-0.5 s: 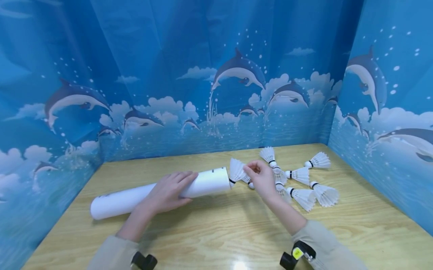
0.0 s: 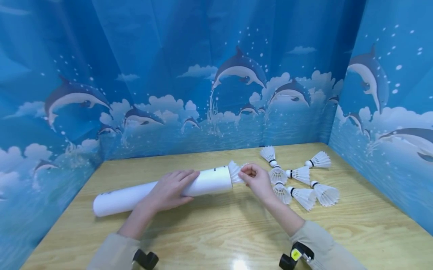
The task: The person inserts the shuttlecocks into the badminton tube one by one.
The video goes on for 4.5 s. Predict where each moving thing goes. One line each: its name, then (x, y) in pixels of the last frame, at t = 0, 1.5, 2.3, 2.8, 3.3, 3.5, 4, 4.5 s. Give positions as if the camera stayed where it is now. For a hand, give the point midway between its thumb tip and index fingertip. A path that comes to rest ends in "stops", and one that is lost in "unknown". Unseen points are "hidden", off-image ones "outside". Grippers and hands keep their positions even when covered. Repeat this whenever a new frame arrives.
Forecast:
right hand: (239, 172) (230, 179) (229, 179) (232, 176) (247, 174) (256, 174) (277, 177) (280, 186)

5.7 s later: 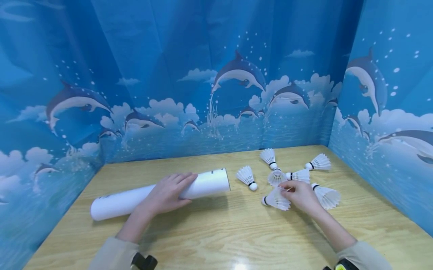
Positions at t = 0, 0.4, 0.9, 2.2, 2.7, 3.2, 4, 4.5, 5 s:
white shuttlecock: (276, 199) (272, 202) (262, 192) (237, 184) (237, 184) (236, 182) hidden hidden hidden
right hand: (279, 191) (275, 193) (266, 183) (239, 180) (239, 180) (237, 181) (234, 182) (238, 182) (259, 183)

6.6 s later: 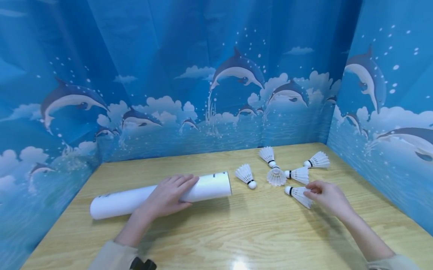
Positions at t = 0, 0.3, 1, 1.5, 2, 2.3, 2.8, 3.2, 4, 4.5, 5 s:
white shuttlecock: (299, 194) (298, 194) (295, 188) (279, 184) (263, 180) (251, 181) (239, 184) (235, 185) stops
right hand: (305, 191) (304, 190) (300, 184) (285, 179) (268, 177) (256, 177) (242, 181) (236, 182) (235, 182) (233, 185) (230, 185)

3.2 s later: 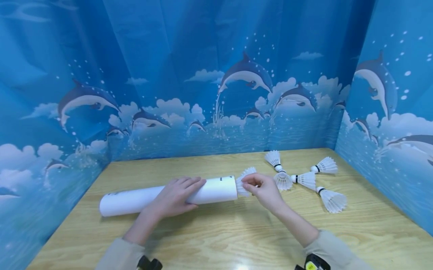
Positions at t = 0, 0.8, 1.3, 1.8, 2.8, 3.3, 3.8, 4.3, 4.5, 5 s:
right hand: (242, 184) (241, 184) (239, 187) (236, 187) (235, 186) (244, 189) (259, 183) (279, 173) (286, 171) (290, 174)

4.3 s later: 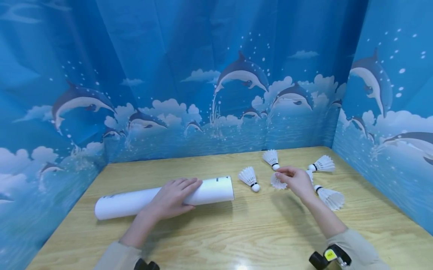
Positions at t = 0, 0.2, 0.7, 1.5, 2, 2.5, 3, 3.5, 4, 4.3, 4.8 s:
white shuttlecock: (279, 181) (279, 181) (279, 181) (279, 180) (276, 183) (269, 183) (253, 187) (241, 188) (239, 188) stops
right hand: (276, 173) (283, 170) (287, 173) (285, 175) (285, 177) (277, 177) (260, 180) (247, 181) (243, 183) stops

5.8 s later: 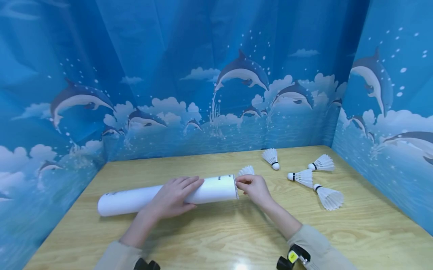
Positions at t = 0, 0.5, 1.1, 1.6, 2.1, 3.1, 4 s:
white shuttlecock: (247, 171) (247, 171) (247, 171) (247, 171) (247, 171) (247, 171) (258, 180)
right hand: (235, 183) (234, 183) (234, 184) (234, 182) (247, 174) (248, 167) (261, 173)

